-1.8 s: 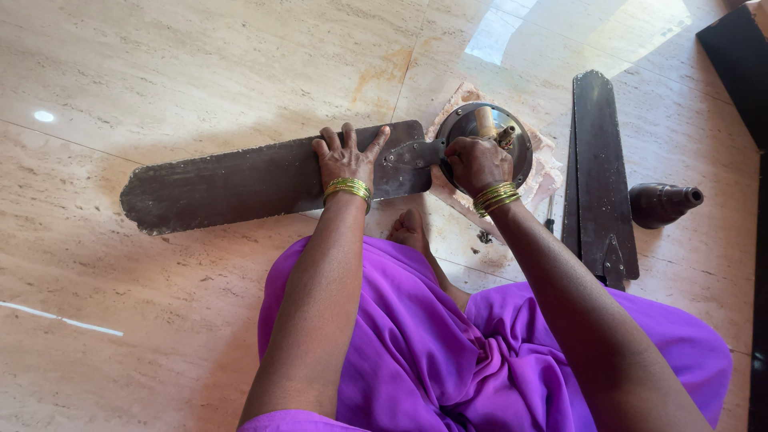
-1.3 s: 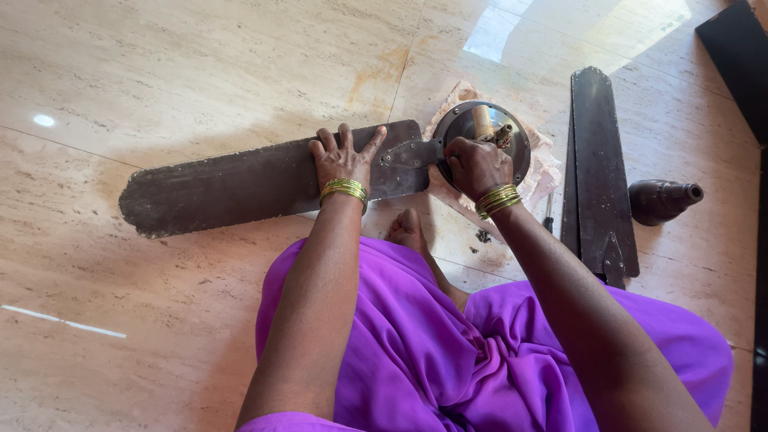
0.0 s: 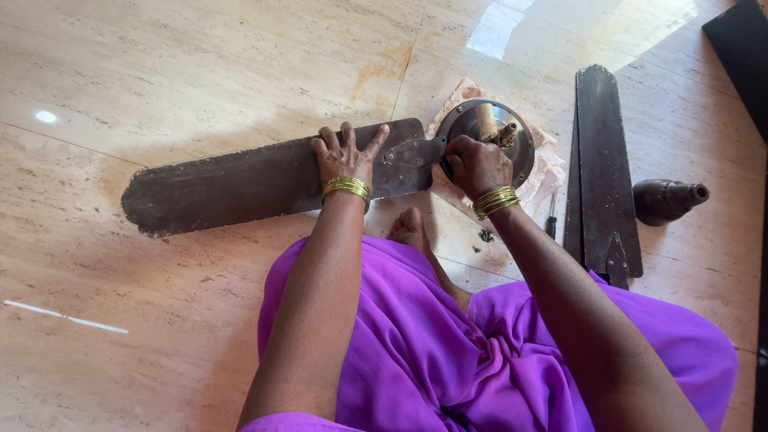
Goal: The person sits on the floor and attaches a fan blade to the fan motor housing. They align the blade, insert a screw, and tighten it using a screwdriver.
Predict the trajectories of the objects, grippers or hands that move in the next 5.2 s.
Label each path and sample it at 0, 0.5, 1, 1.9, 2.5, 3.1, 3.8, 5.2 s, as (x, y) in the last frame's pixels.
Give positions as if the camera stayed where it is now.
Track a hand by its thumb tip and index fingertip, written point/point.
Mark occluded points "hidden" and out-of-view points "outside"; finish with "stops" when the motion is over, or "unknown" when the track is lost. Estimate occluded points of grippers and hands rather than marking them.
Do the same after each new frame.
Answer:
left hand: (356, 177)/(386, 125) (355, 176)/(386, 126) (355, 175)/(384, 125) (356, 180)/(385, 127) (355, 182)/(385, 127) (353, 193)/(384, 123) (355, 191)/(388, 123) (363, 184)/(388, 130)
right hand: (449, 154)/(450, 149) (450, 157)/(448, 152) (452, 158)/(449, 147) (448, 155)/(452, 152) (449, 156)/(452, 151) (493, 242)/(495, 237) (483, 242)/(480, 228) (449, 136)/(445, 139)

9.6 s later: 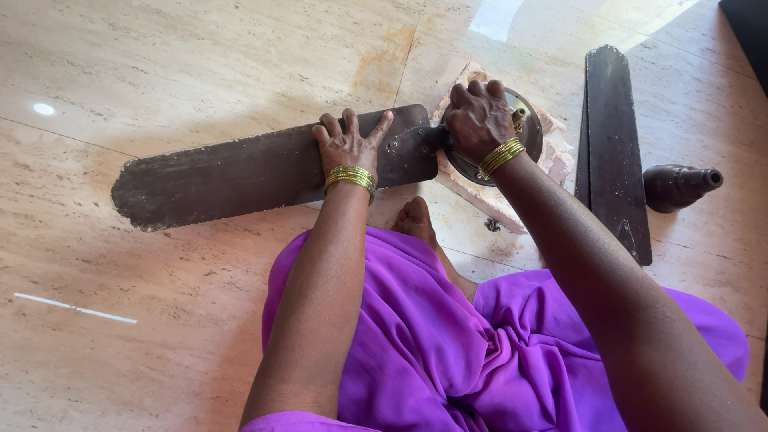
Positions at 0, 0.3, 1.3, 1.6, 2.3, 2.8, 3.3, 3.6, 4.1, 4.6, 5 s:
dark brown fan blade: (277, 168) (276, 169) (270, 165) (269, 165) (281, 169) (293, 168) (291, 168) (289, 169) (286, 169) stops
black-handled screwdriver: hidden hidden hidden hidden hidden (561, 199) (556, 204) (593, 200) (548, 168) (499, 134) (486, 135)
left hand: (360, 173)/(388, 113) (360, 174)/(390, 114) (355, 162)/(393, 114) (357, 166)/(391, 114) (358, 191)/(396, 113) (363, 197)/(398, 113) (362, 199)/(396, 115) (360, 196)/(396, 115) (359, 187)/(393, 117) (358, 180)/(392, 119) (357, 177)/(392, 119)
right hand: (455, 123)/(457, 126) (461, 115)/(459, 121) (454, 127)/(449, 128) (442, 132)/(454, 125) (516, 192)/(516, 185) (545, 227)/(567, 213) (552, 225)/(559, 222) (594, 206)/(601, 209) (563, 174)/(577, 165) (503, 140)/(507, 123) (494, 142)/(492, 124)

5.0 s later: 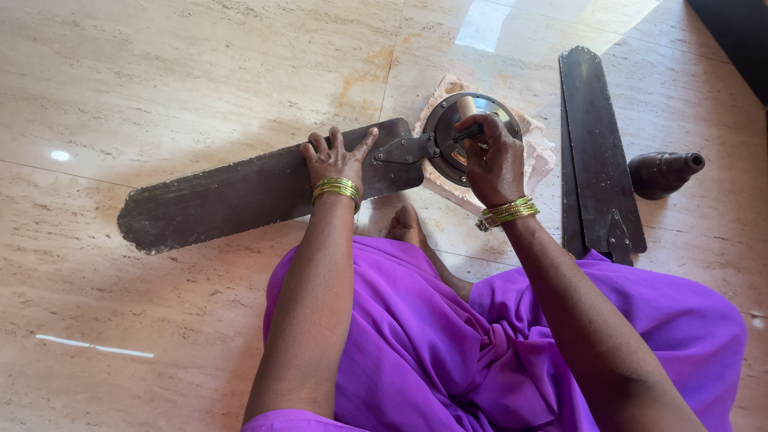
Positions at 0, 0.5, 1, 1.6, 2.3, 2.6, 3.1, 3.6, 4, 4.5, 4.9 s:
black-handled screwdriver: (461, 137) (459, 137) (455, 137) (455, 122) (458, 129) (459, 124) (455, 127) stops
left hand: (345, 187)/(374, 130) (344, 192)/(374, 129) (343, 190)/(373, 129) (346, 200)/(371, 127) (344, 196)/(372, 128) (345, 201)/(372, 129) (346, 205)/(371, 129) (344, 203)/(372, 129) (346, 207)/(371, 129) (344, 203)/(370, 130) (344, 192)/(372, 129)
right hand: (469, 142)/(464, 126) (468, 140)/(460, 126) (460, 136)/(453, 124) (444, 120)/(461, 106) (456, 129)/(458, 112) (449, 123)/(466, 114) (443, 125)/(456, 111) (450, 130)/(455, 115) (436, 124)/(459, 117) (437, 120)/(458, 126) (435, 130)/(451, 121)

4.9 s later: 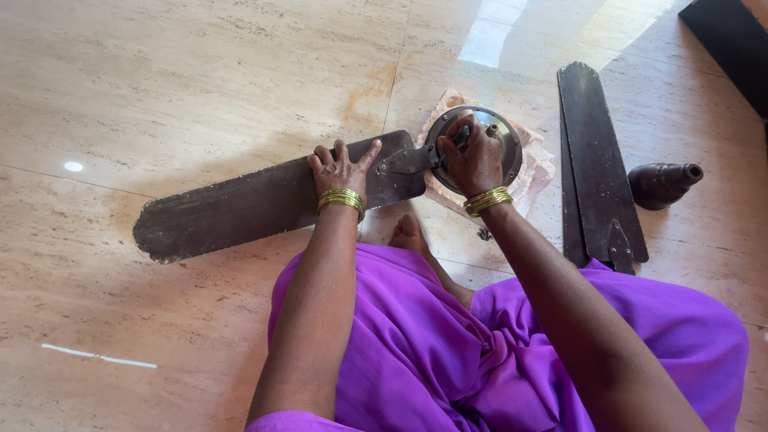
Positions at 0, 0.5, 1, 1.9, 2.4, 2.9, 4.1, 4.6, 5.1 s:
black-handled screwdriver: (457, 139) (460, 143) (465, 152) (467, 149) (464, 154) (460, 147) (480, 154) (472, 150) (471, 150)
right hand: (439, 140)/(454, 131) (445, 132)/(451, 132) (457, 142)/(467, 139) (456, 138)/(468, 139) (464, 139)/(469, 116) (482, 150)/(475, 144) (475, 157)/(481, 147) (471, 150)/(476, 140) (471, 145)/(477, 138)

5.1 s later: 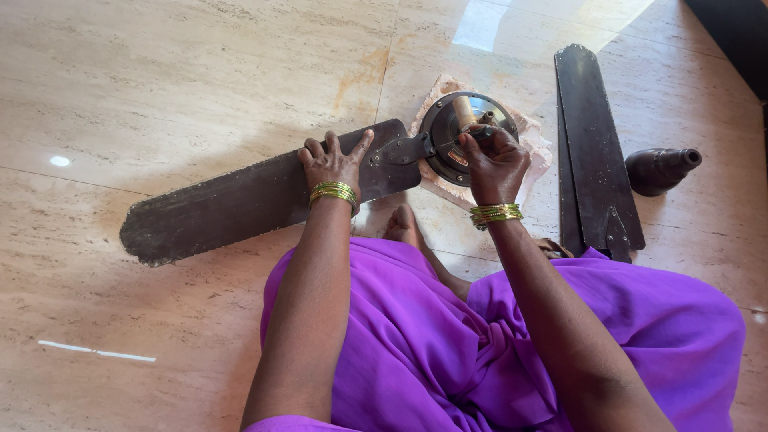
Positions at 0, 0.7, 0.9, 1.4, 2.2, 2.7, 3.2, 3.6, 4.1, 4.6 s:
black-handled screwdriver: (463, 140) (457, 138) (456, 141) (455, 137) (454, 139) (449, 139) (451, 129) stops
right hand: (463, 135)/(469, 128) (453, 137)/(458, 112) (456, 136)/(453, 120) (461, 132)/(455, 128) (461, 132)/(454, 130) (450, 132)/(447, 131) (445, 118)/(453, 114) (440, 117)/(450, 112) (444, 124)/(456, 117) (447, 124)/(452, 97)

